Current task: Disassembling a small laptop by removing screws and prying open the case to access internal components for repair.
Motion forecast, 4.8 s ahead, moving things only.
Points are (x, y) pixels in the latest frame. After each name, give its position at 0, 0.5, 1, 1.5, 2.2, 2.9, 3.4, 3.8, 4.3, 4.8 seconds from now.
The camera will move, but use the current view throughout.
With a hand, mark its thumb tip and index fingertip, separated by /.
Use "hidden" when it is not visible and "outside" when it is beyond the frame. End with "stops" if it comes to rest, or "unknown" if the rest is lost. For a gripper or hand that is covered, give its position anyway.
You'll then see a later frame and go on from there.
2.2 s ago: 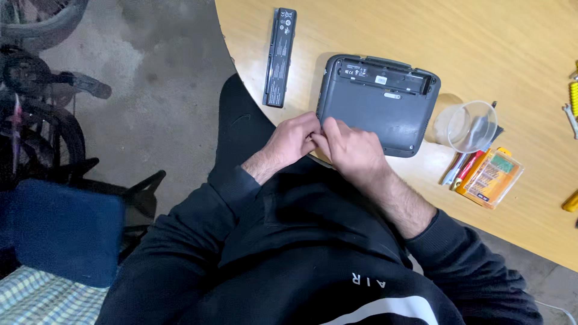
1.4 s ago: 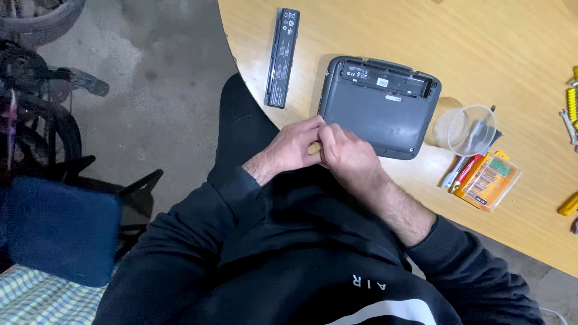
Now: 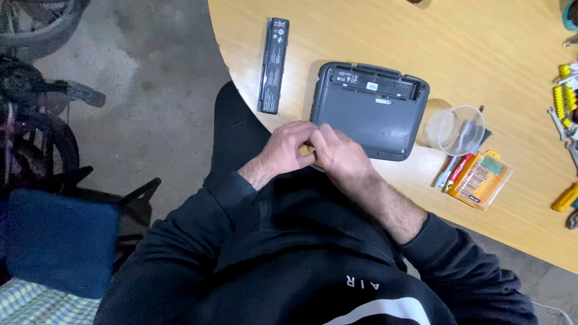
red and orange screwdriver: hidden hidden (341, 145) (344, 145) (343, 147) (318, 164) (331, 156) (336, 152) (335, 158) (333, 139)
left hand: (321, 148)/(315, 145) (320, 146)/(314, 142) (314, 152)/(312, 128) (313, 153)/(312, 128) (309, 152)/(311, 128) (306, 142)/(305, 125) stops
right hand: (313, 152)/(320, 147) (314, 148)/(318, 140) (324, 145)/(330, 142) (329, 143)/(334, 143) (327, 143)/(335, 143) (319, 159)/(315, 152) (318, 153)/(325, 152) (319, 151)/(329, 150) (320, 153)/(331, 153) (317, 140)/(328, 140)

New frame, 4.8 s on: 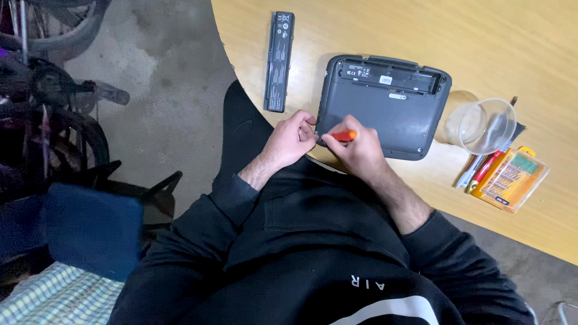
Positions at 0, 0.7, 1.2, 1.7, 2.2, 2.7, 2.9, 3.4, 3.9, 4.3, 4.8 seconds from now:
red and orange screwdriver: (340, 136) (339, 132) (341, 156) (341, 155) (347, 134) (335, 143) (335, 132) (342, 138) (345, 141) (340, 141) (346, 138)
right hand: (323, 138)/(335, 138) (323, 133)/(339, 132) (323, 153)/(333, 153) (324, 153)/(335, 152) (330, 132)/(344, 128) (321, 143)/(331, 140) (319, 137)/(331, 129) (322, 134)/(336, 134) (329, 133)/(343, 137) (322, 138)/(337, 137) (329, 129)/(342, 135)

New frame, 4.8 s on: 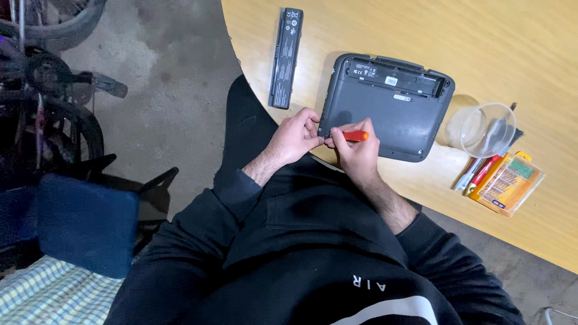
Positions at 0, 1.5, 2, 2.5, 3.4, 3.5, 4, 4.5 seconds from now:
red and orange screwdriver: (350, 136) (350, 143) (357, 144) (347, 152) (349, 147) (348, 147) (338, 142) (330, 138)
left hand: (320, 141)/(318, 122) (322, 143)/(319, 123) (321, 142)/(319, 121) (317, 137)/(318, 121) (316, 136)/(318, 122) (316, 137)/(318, 122) (319, 129)/(321, 116) (343, 146)/(338, 135)
right hand: (334, 127)/(347, 133) (332, 131)/(346, 139) (342, 134)/(353, 141) (327, 143)/(340, 145) (330, 143)/(340, 142) (329, 144)/(340, 143) (329, 145)/(333, 135) (350, 136)/(342, 119)

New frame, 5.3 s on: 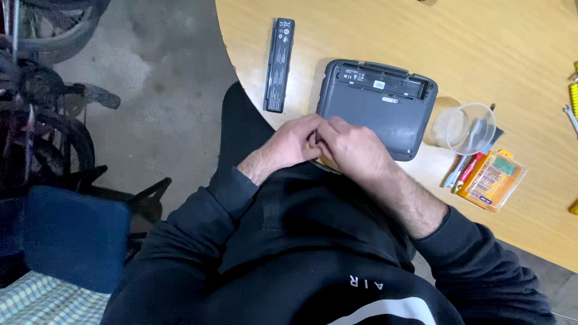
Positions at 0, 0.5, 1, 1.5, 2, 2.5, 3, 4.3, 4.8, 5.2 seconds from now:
red and orange screwdriver: (325, 139) (325, 140) (331, 141) (337, 142) (334, 146) (341, 148) (372, 168) (418, 167) stops
yellow screwdriver bit case with clear lid: (494, 181) (494, 181) (494, 181) (494, 181) (494, 181) (494, 181) (494, 181) (504, 200) (413, 166) (376, 124)
left hand: (329, 144)/(321, 136) (318, 150)/(308, 130) (314, 144)/(320, 116) (314, 147)/(319, 117) (315, 146)/(320, 116) (322, 147)/(324, 128) (364, 159)/(368, 158) (404, 176)/(411, 166) (395, 153)/(404, 140) (355, 119)/(359, 105)
right hand: (321, 142)/(321, 130) (326, 149)/(329, 139) (324, 141)/(327, 140) (327, 143)/(332, 139) (328, 144)/(332, 144) (331, 145)/(336, 144) (371, 173)/(373, 169) (472, 212)/(498, 224) (403, 194)/(435, 186) (366, 149)/(398, 117)

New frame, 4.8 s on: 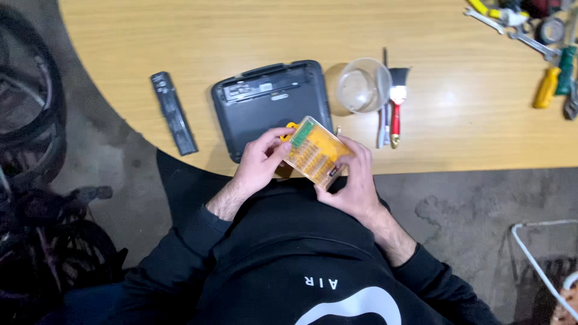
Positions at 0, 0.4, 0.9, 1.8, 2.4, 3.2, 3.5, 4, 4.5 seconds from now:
red and orange screwdriver: (339, 132) (339, 132) (339, 132) (339, 132) (339, 132) (339, 132) (329, 151) (326, 141) (309, 120)
yellow screwdriver bit case with clear lid: (315, 152) (270, 128) (263, 126) (267, 127) (271, 131) (262, 106) (262, 106) (269, 109) (271, 107)
left hand: (291, 148)/(296, 132) (247, 134)/(246, 119) (259, 153)/(245, 120) (254, 150)/(245, 121) (256, 152)/(245, 119) (251, 129)/(240, 108) (255, 134)/(239, 106) (262, 137)/(238, 101) (262, 138)/(245, 108)
right hand: (316, 183)/(337, 163) (275, 153)/(279, 115) (260, 149)/(270, 104) (275, 160)/(310, 105) (345, 172)/(368, 141) (315, 173)/(317, 170) (321, 156)/(339, 157) (327, 149)/(319, 150) (301, 127)/(310, 134)

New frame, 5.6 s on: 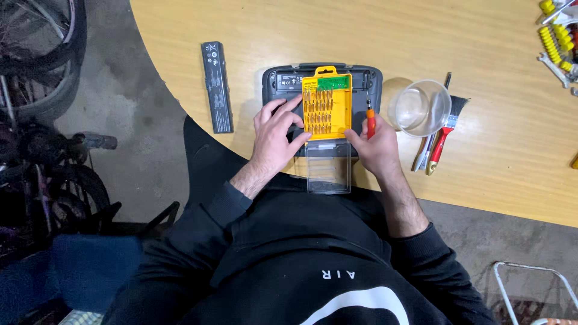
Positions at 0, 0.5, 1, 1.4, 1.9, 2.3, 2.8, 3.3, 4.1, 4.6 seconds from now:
red and orange screwdriver: (371, 122) (366, 122) (364, 123) (364, 123) (363, 125) (363, 136) (388, 162) (340, 123) (403, 193) (394, 192)
yellow screwdriver bit case with clear lid: (327, 107) (327, 107) (327, 107) (328, 106) (328, 107) (328, 107) (329, 113) (325, 108) (396, 175) (405, 167)
small metal screwdriver bit: hidden hidden hidden hidden (318, 118) (312, 121) (283, 144) hidden hidden hidden
left hand: (308, 134)/(300, 129) (309, 134)/(302, 119) (309, 134)/(305, 115) (309, 132)/(313, 112) (314, 118)/(313, 117) (301, 121)/(305, 120) (280, 141)/(281, 141) (290, 139)/(291, 140) (328, 133)/(335, 129) (332, 153)/(336, 152)
right hand: (349, 130)/(362, 134) (346, 132)/(362, 135) (346, 132)/(360, 136) (347, 132)/(358, 136) (347, 131)/(357, 136) (349, 141)/(358, 151) (358, 169)/(370, 170) (306, 141)/(337, 118) (382, 196)/(402, 191) (387, 199)/(394, 186)

